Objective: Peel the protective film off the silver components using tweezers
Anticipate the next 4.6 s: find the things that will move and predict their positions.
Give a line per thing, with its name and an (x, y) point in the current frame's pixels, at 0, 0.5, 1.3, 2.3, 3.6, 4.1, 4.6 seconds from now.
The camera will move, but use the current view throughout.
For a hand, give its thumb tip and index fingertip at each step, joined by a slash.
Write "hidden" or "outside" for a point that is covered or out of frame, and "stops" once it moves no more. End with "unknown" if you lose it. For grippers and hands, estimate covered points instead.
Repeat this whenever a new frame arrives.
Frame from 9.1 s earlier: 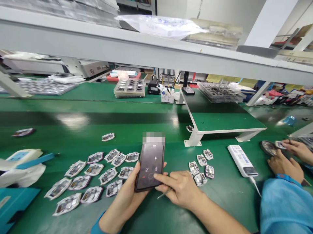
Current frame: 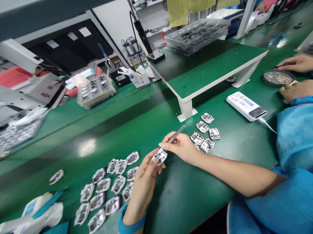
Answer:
metal tweezers: (174, 136) (171, 142) (172, 138) (172, 138) (173, 139) (174, 136) (173, 139)
left hand: (161, 158)/(160, 150) (160, 158)/(161, 149) (160, 157)/(160, 149) (162, 159)/(160, 152) (162, 160)/(159, 152) (157, 156)/(158, 151) (155, 156)/(158, 153)
right hand: (158, 146)/(164, 144) (157, 153)/(160, 152) (156, 150)/(163, 149) (156, 151)/(163, 150) (157, 152)/(162, 151) (159, 147)/(162, 145) (158, 149)/(161, 148)

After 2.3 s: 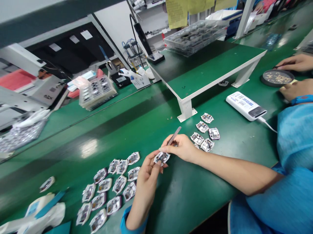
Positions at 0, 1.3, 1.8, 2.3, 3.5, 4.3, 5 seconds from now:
silver component: (162, 157) (160, 159) (158, 158) (159, 160) (157, 163) stops
left hand: (163, 159)/(160, 152) (162, 160)/(160, 152) (157, 156)/(158, 151) (155, 155)/(159, 153) (156, 155)/(160, 157) (159, 156)/(160, 158) (160, 156)/(161, 160)

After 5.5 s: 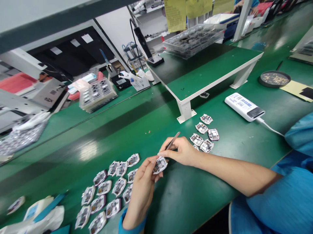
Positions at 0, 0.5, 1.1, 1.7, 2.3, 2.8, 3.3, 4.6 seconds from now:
metal tweezers: (171, 143) (170, 146) (171, 143) (171, 144) (171, 145) (171, 144) (171, 144) (168, 150)

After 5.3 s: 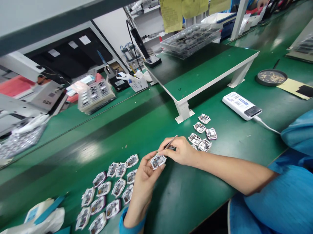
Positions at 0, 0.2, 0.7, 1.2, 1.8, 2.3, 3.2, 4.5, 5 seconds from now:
metal tweezers: (169, 144) (170, 141) (176, 129) (177, 126) (172, 133) (169, 141) stops
silver component: (158, 161) (159, 160) (158, 148) (122, 143) stops
silver component: hidden (172, 146) (172, 146) (172, 146) (163, 159) (163, 162) (159, 161) stops
left hand: (166, 163)/(158, 154) (166, 162)/(157, 155) (159, 150)/(153, 144) unknown
right hand: (157, 152)/(159, 155) (158, 149)/(160, 150) (164, 134)/(166, 134) (167, 128)/(168, 128) (160, 139)/(164, 139) (157, 152)/(159, 151) (158, 150)/(160, 150) (154, 152)/(160, 151) (155, 152)/(162, 150)

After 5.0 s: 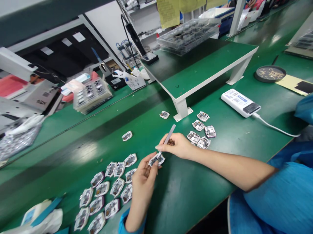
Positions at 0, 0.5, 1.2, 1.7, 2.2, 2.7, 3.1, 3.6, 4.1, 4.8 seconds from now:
left hand: (162, 161)/(156, 154) (162, 161)/(156, 154) (161, 160)/(155, 154) (160, 159)/(154, 154) (155, 159)/(153, 153) stops

